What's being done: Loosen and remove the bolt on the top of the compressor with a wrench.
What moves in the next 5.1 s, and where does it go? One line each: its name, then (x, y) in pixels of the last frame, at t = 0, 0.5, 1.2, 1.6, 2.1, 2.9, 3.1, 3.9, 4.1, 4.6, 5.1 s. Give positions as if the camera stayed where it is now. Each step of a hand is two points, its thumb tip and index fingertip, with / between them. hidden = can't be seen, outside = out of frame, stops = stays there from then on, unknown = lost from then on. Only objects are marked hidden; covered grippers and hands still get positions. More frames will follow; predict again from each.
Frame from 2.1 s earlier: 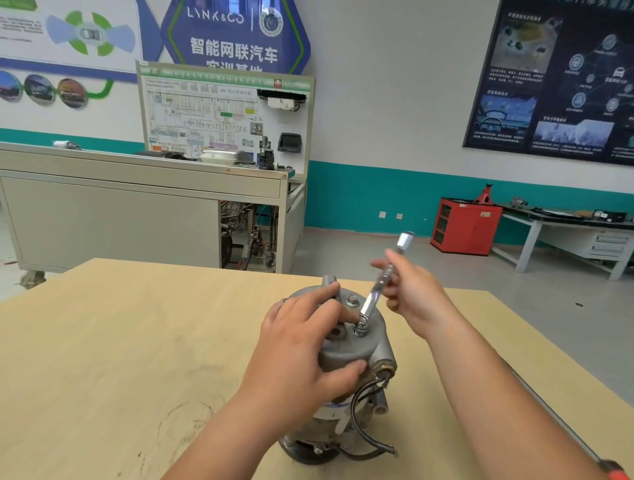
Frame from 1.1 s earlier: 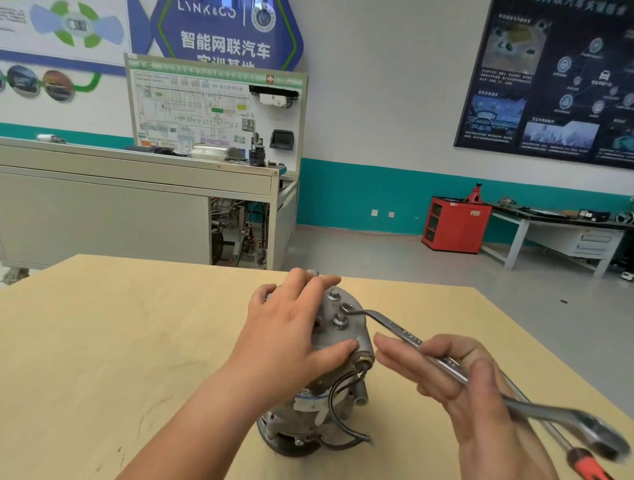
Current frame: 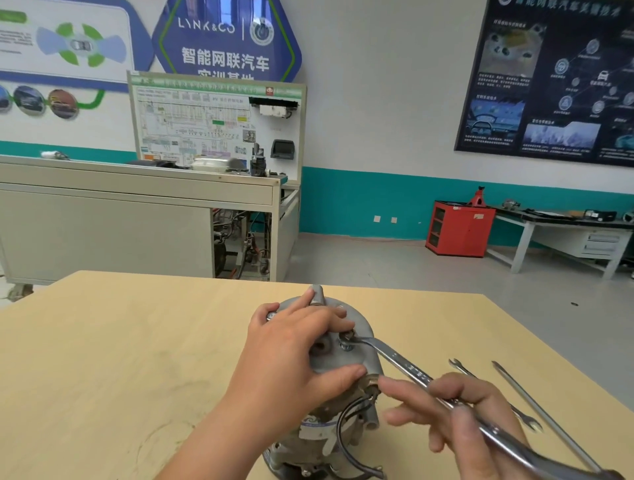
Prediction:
silver offset ring wrench: (451, 403) (446, 331) (420, 276) (440, 405) (434, 404) (454, 354) (357, 285) (513, 363) (466, 395) (445, 399) (336, 271)
left hand: (369, 375)/(359, 335) (362, 379)/(352, 333) (364, 381)/(345, 296) (369, 375)/(340, 285) (371, 368)/(347, 298) (373, 371)/(354, 332) (373, 368)/(346, 334) (371, 369)/(353, 290) (373, 368)/(357, 298) (374, 372)/(354, 333) (371, 369)/(369, 308)
right hand: (440, 421)/(422, 381) (443, 317)/(426, 316) (418, 264)/(418, 259) (483, 400)/(388, 344) outside/(369, 356) (434, 314)/(409, 321) (351, 257)/(342, 276) (508, 349)/(499, 350) (420, 403)/(394, 363) (465, 392)/(399, 372) (325, 247)/(319, 266)

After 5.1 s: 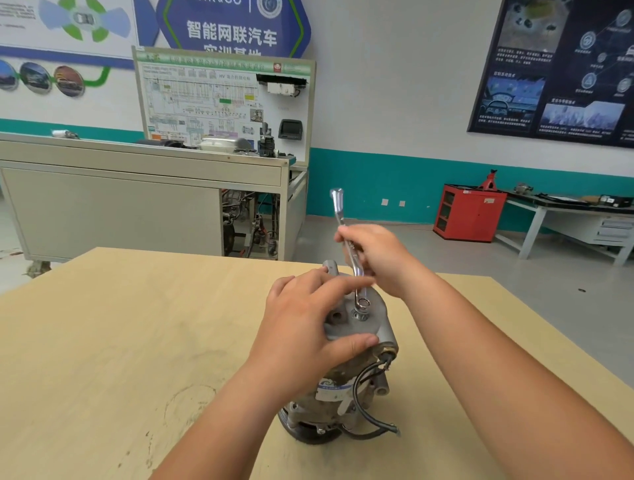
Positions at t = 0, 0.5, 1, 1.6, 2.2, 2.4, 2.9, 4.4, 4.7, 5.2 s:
silver offset ring wrench: (350, 247) (482, 277) (438, 362) (460, 353) (360, 253) (394, 240) (469, 352) (342, 254) (424, 258) (445, 367)
left hand: (385, 336)/(385, 280) (383, 336)/(366, 258) (388, 334)/(373, 264) (387, 341)/(369, 300) (384, 343)/(357, 256) (381, 344)/(356, 252) (383, 341)/(366, 275) (384, 343)/(383, 299) (380, 343)/(356, 249) (387, 341)/(372, 268)
right hand: (339, 224)/(334, 242) (505, 255)/(485, 266) outside/(394, 336) (469, 321)/(414, 330) (347, 228)/(346, 243) (399, 225)/(403, 235) (459, 369)/(412, 330) (330, 236)/(325, 248) (419, 237)/(419, 236) (440, 413)/(396, 319)

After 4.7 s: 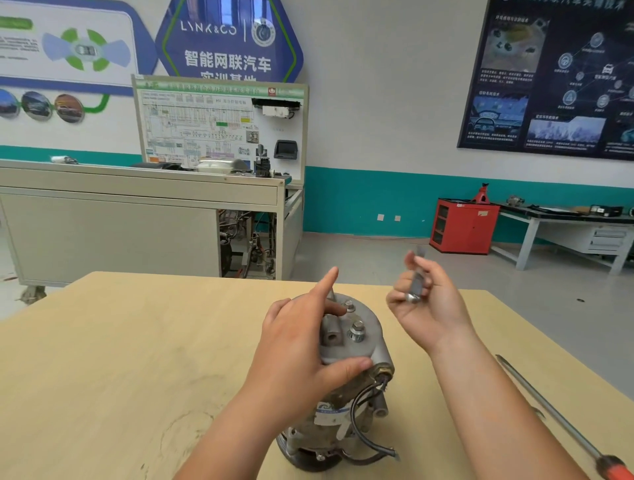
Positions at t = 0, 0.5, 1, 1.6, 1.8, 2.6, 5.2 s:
silver offset ring wrench: (417, 277) (439, 393) (449, 372) (290, 279) (256, 283) (402, 291) (444, 425)
left hand: (377, 365)/(350, 272) (383, 363)/(366, 290) (379, 361)/(369, 318) (373, 357)/(374, 319) (352, 362)/(365, 332) (321, 352)/(330, 321) unknown
right hand: (411, 256)/(412, 256) (431, 437)/(390, 341) (439, 373)/(407, 336) (261, 266)/(266, 273) (243, 280)/(244, 288) (401, 271)/(401, 266) unknown

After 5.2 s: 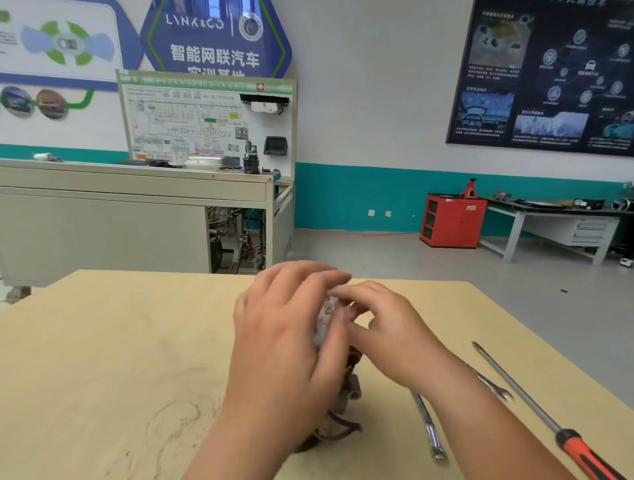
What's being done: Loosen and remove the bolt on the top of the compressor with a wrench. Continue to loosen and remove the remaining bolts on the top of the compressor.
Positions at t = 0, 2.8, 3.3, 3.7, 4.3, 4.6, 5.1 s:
silver offset ring wrench: (421, 408) hidden (400, 312) (400, 311) (394, 336) (370, 365) (381, 355)
gray metal compressor: hidden (323, 358) (313, 373) (311, 377) (299, 372) stops
steel hex bolt: hidden hidden (324, 291) (323, 293) (320, 303) stops

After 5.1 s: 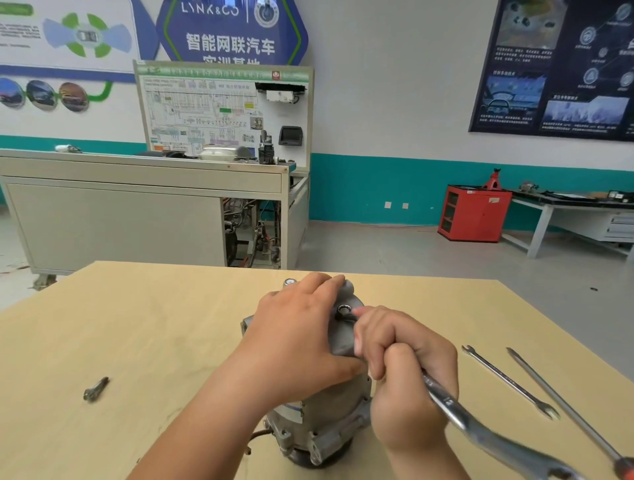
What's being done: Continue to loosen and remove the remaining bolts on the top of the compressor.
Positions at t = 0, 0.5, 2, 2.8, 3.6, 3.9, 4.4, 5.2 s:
silver offset ring wrench: (431, 384) (429, 376) (410, 396) (434, 376) (380, 263) (441, 267) (421, 407) (447, 300)
left hand: (371, 350)/(352, 262) (369, 353)/(360, 265) (360, 327)/(357, 277) (361, 331)/(359, 304) (361, 333)/(353, 281) (360, 332)/(335, 255) (358, 333)/(353, 289) (348, 331)/(355, 312)
right hand: (379, 343)/(377, 373) (371, 348)/(380, 374) (372, 408)/(381, 407) (422, 356)/(380, 380) (381, 235)/(383, 238) (467, 247)/(455, 245) (473, 441)/(399, 406) (465, 280)/(449, 291)

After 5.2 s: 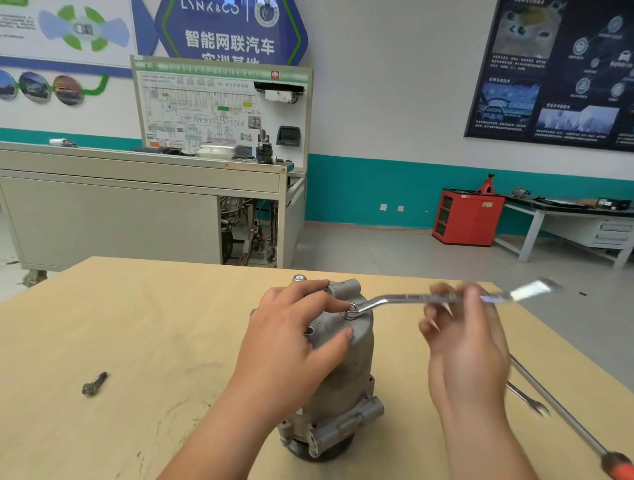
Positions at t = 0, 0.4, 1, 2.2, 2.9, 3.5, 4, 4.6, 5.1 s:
silver offset ring wrench: (446, 298) (328, 253) (252, 283) (339, 254) (321, 259) (427, 272) (410, 266) (355, 317) (262, 403)
gray metal compressor: (321, 371) (317, 372) (320, 371) (329, 366) (324, 370) (322, 372) (323, 372) (320, 372) (326, 335)
left hand: (351, 327)/(358, 308) (353, 326)/(368, 310) (309, 360)/(303, 311) (353, 359)/(304, 280) (343, 371)/(306, 294) (346, 369)/(304, 292) (356, 357)/(365, 295) (350, 364)/(367, 297) (283, 350)/(300, 316)
right hand: (463, 279)/(448, 289) (301, 229)/(319, 254) (235, 284)/(263, 283) (316, 232)/(324, 248) (286, 240)/(291, 249) (444, 250)/(436, 261) (416, 244)/(412, 262) (257, 213)/(265, 224) (190, 414)/(255, 422)

